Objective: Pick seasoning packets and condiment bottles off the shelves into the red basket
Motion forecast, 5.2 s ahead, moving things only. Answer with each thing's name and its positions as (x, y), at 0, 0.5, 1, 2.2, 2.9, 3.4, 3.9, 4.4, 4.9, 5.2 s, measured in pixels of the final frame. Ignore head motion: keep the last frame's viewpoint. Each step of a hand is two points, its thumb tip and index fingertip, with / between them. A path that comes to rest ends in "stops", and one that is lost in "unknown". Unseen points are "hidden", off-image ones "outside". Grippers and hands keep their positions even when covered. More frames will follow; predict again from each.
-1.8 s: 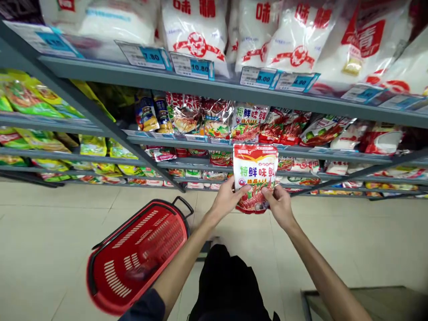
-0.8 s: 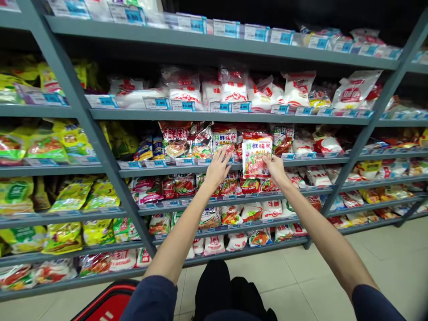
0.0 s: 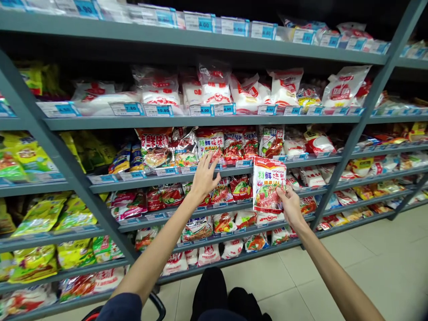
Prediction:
large red and white seasoning packet: (269, 185) (271, 174) (246, 153) (280, 272) (245, 227) (258, 221) (241, 208) (223, 195) (232, 208) (263, 253)
left hand: (220, 171)/(220, 157) (236, 172)/(237, 159) (215, 173)/(215, 156) outside/(213, 309) outside/(213, 310) outside/(213, 311) (190, 219)/(187, 212) (195, 195)/(190, 197) (194, 195)/(191, 197) (195, 201)/(195, 196)
right hand: (276, 186)/(276, 186) (280, 182)/(279, 180) (252, 157)/(251, 155) (283, 288)/(287, 285) (251, 240)/(252, 233) (265, 234)/(265, 228) (247, 218)/(247, 213) (227, 197)/(228, 196) (236, 216)/(237, 212) (271, 266)/(271, 260)

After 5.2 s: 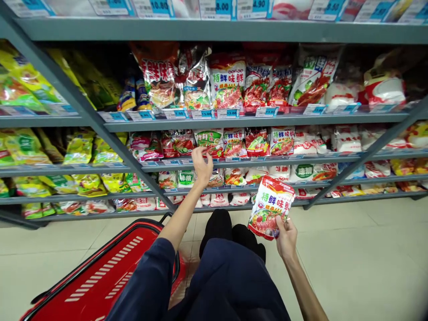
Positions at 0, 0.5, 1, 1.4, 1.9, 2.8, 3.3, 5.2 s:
large red and white seasoning packet: (271, 208) (271, 209) (281, 229) (267, 229) (261, 241) (266, 234) (262, 221) (281, 266)
small red and white seasoning packet: (233, 143) (235, 140) (226, 236) (224, 243) (228, 281) stops
small red and white seasoning packet: hidden hidden (233, 144) (233, 144) (233, 140) (227, 231) (221, 241) (242, 294)
left hand: (208, 153)/(208, 148) (237, 144)/(238, 144) (225, 243)/(230, 233) (230, 236)/(227, 230) (241, 151)/(237, 146) (219, 227)/(224, 228) (228, 247)/(216, 233) (236, 144)/(235, 137)
right hand: (277, 219)/(278, 214) (277, 220)/(276, 215) (288, 241)/(289, 238) (274, 237)/(275, 233) (267, 251)/(266, 244) (269, 245)/(271, 239) (267, 230)/(267, 226) (287, 277)/(288, 272)

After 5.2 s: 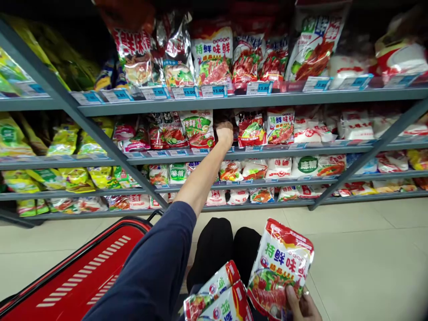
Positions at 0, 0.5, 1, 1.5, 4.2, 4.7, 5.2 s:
large red and white seasoning packet: (280, 270) (272, 267) (265, 263) (295, 284) hidden hidden (301, 288)
small red and white seasoning packet: (224, 123) (226, 129) (226, 127) (226, 132) stops
left hand: (228, 131)/(228, 124) (240, 140)/(239, 139) (235, 140)/(232, 134) (249, 221)/(252, 221) (287, 135)/(278, 130) (283, 124)/(277, 119) (294, 128)/(281, 110)

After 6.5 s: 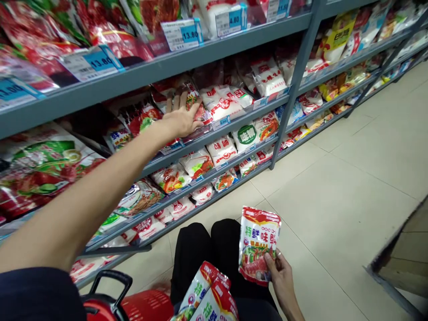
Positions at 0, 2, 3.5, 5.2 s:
large red and white seasoning packet: (259, 245) (270, 308) hidden hidden
small red and white seasoning packet: (198, 287) (159, 317) (107, 137) hidden
small red and white seasoning packet: (215, 306) outside (104, 139) (111, 138)
red and white seasoning packet with colorful lettering: (185, 100) (183, 108) stops
left hand: (207, 122)/(199, 98) (156, 320)/(171, 292) (120, 161)/(127, 144) (210, 286)/(217, 275)

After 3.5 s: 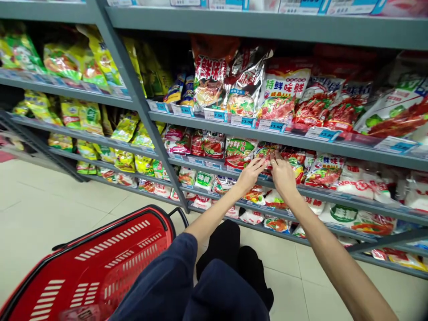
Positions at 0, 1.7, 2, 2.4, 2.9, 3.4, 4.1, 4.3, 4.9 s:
large red and white seasoning packet: hidden hidden outside outside outside outside outside outside (156, 296)
left hand: (257, 171)/(269, 165) (232, 310)/(240, 306) (237, 319)/(245, 316) (281, 293)/(279, 285) (267, 305)/(265, 302) outside/(240, 311) outside outside/(200, 296) (188, 267)/(190, 223)

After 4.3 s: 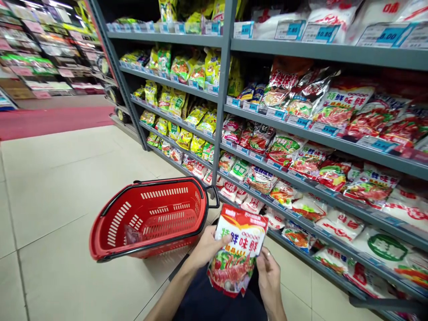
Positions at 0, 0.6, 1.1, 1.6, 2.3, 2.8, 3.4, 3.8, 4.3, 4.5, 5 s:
large red and white seasoning packet: (237, 250) (244, 198) (237, 187) (241, 169) (250, 166) (240, 174) (241, 209) (242, 218) (269, 206) (298, 194) hidden
left hand: (233, 245)/(235, 239) (236, 210)/(237, 188) (231, 198)/(231, 181) (231, 178)/(229, 170) (217, 189)/(219, 186) (225, 192)/(233, 191) (225, 217)/(230, 215) (227, 221)/(232, 223) unknown
right hand: (256, 260)/(252, 258) (251, 215)/(248, 212) (238, 207)/(242, 201) (240, 187)/(244, 182) (251, 182)/(255, 181) (240, 190)/(245, 187) (260, 194)/(260, 194) (259, 213)/(263, 207) unknown

